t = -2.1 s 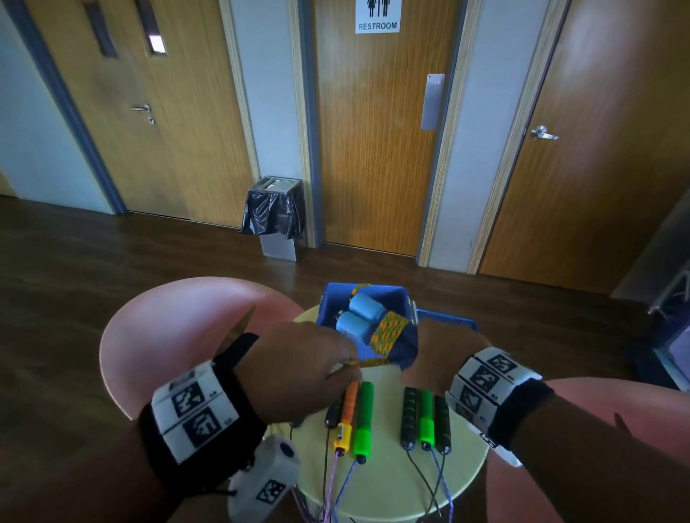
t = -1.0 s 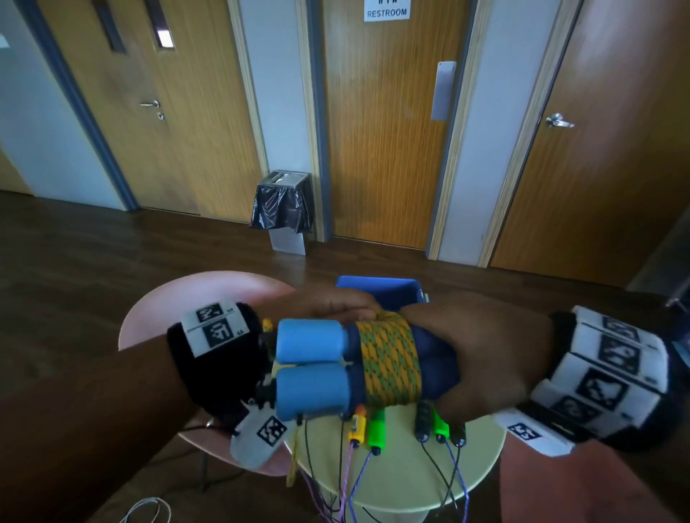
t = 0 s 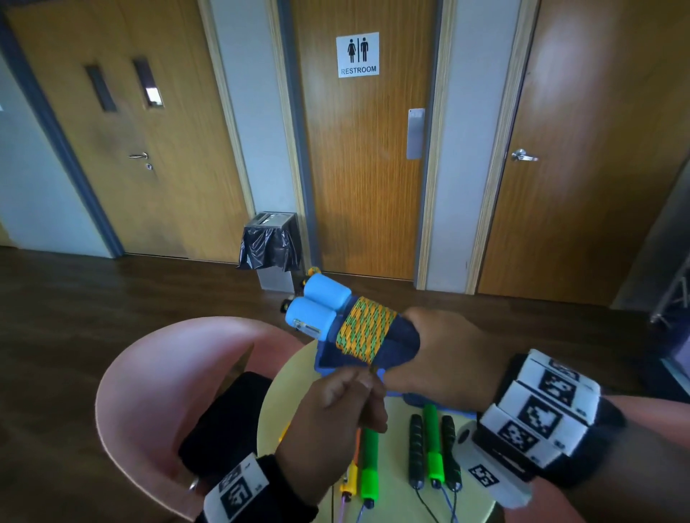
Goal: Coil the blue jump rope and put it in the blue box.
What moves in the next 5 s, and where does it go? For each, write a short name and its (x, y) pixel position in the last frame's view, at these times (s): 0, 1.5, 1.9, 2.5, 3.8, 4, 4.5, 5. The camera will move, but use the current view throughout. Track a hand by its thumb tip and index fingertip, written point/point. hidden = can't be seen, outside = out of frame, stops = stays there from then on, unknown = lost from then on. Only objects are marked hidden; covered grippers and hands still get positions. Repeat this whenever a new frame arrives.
blue-handled jump rope with yellow-green cord: (358, 327) (361, 423) (350, 390) (340, 355) (241, 260) (241, 287) (203, 361) (191, 359)
left hand: (363, 376)/(380, 411) (379, 359)/(361, 369) unknown
right hand: (384, 377)/(396, 347) (400, 428)/(388, 393) (394, 413)/(378, 366) (368, 407)/(365, 326) (252, 277)/(277, 275) (250, 308)/(269, 297) (235, 343)/(235, 342) (203, 332)/(227, 347)

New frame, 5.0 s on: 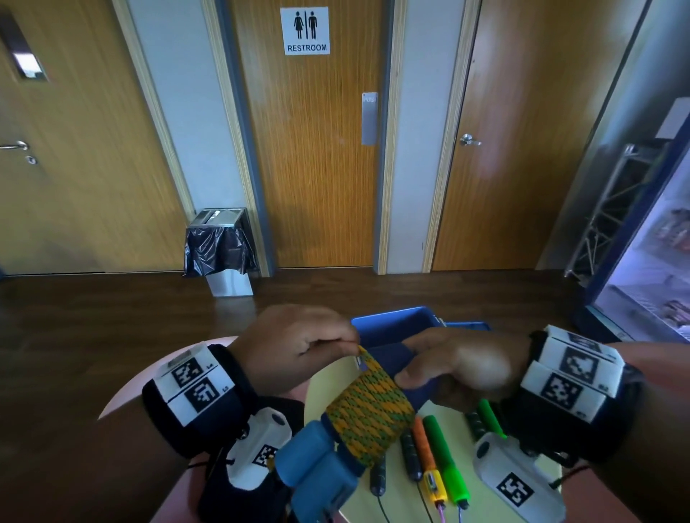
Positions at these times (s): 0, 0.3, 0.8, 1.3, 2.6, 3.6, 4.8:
blue-handled jump rope with yellow-green cord: (361, 421) (362, 415) (349, 399) (321, 316) (615, 388) (539, 361) (411, 352)
left hand: (358, 338)/(357, 340) (359, 335)/(363, 339) (361, 348)/(370, 357) (357, 353)/(369, 360) (628, 360)/(600, 365) (491, 315)/(491, 341) (383, 311)/(362, 341)
right hand: (379, 383)/(378, 392) (398, 376)/(388, 388) (392, 361)/(384, 386) (367, 316)/(366, 329) (624, 360)/(622, 361) (531, 329)/(505, 311) (387, 388)/(368, 340)

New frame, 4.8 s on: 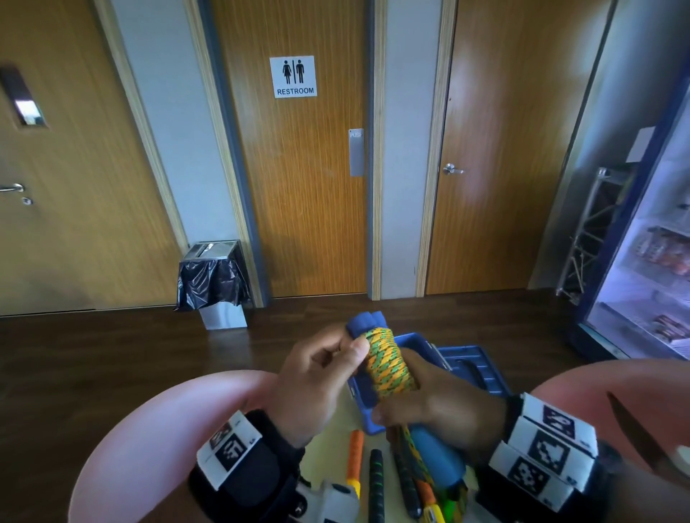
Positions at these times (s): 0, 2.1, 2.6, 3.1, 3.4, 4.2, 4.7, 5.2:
blue-handled jump rope with yellow-green cord: (395, 383) (380, 398) (376, 407) (395, 403) (418, 389) (590, 359) (652, 355) (660, 356)
left hand: (365, 343)/(348, 373) (345, 349)/(339, 378) (353, 364)/(349, 387) (368, 352)/(368, 352) (389, 340)/(400, 332) (564, 311)/(553, 326) (616, 315)/(604, 327) (622, 319)/(614, 330)
right hand: (371, 420)/(354, 372) (378, 433)/(347, 422) unknown

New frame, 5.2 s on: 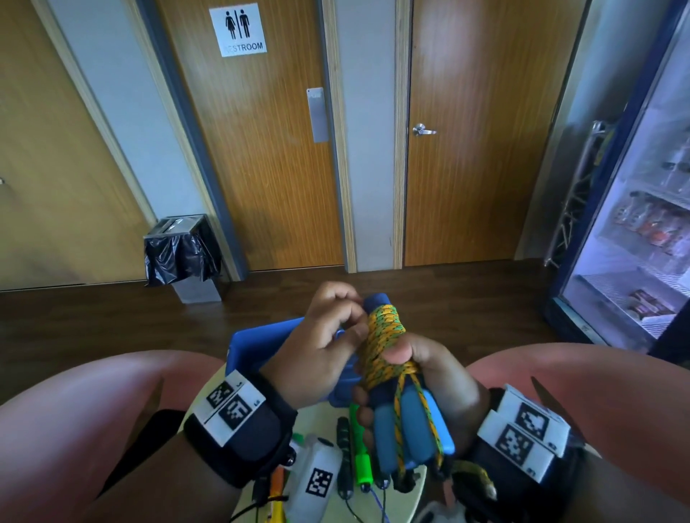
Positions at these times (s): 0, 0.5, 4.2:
blue-handled jump rope with yellow-green cord: (392, 372) (357, 369) hidden
left hand: (370, 324)/(365, 336) (332, 332)/(332, 336) unknown
right hand: (380, 366)/(351, 380) (333, 374)/(329, 385) unknown

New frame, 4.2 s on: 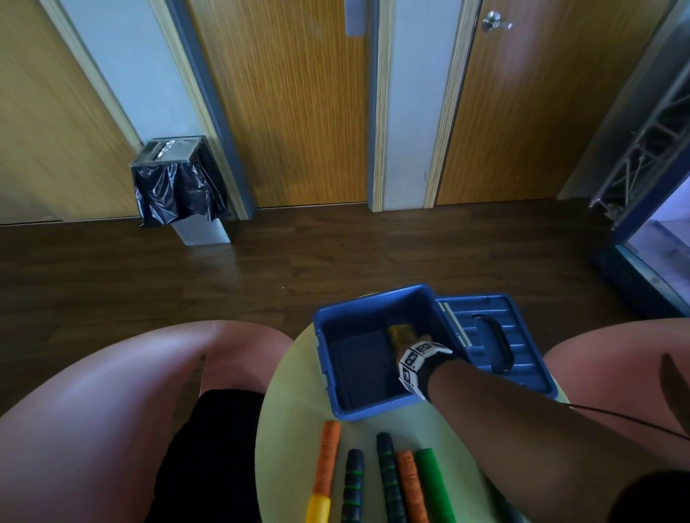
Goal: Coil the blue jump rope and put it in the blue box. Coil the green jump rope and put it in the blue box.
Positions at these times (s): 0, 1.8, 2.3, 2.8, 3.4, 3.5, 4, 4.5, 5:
green-handled jump rope: (434, 485) hidden hidden hidden (643, 518) outside outside outside outside

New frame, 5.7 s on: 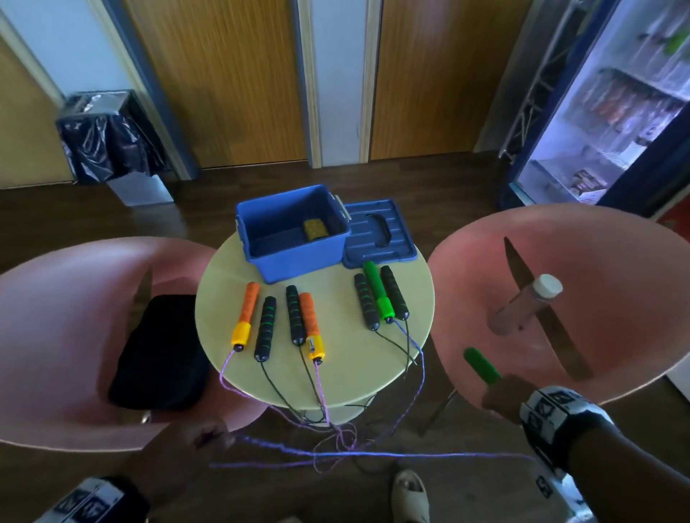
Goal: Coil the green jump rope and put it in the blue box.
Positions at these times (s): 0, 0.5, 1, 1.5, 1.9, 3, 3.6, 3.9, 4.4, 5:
green-handled jump rope: hidden hidden hidden hidden hidden hidden (491, 297) (449, 305) (345, 319) (221, 312)

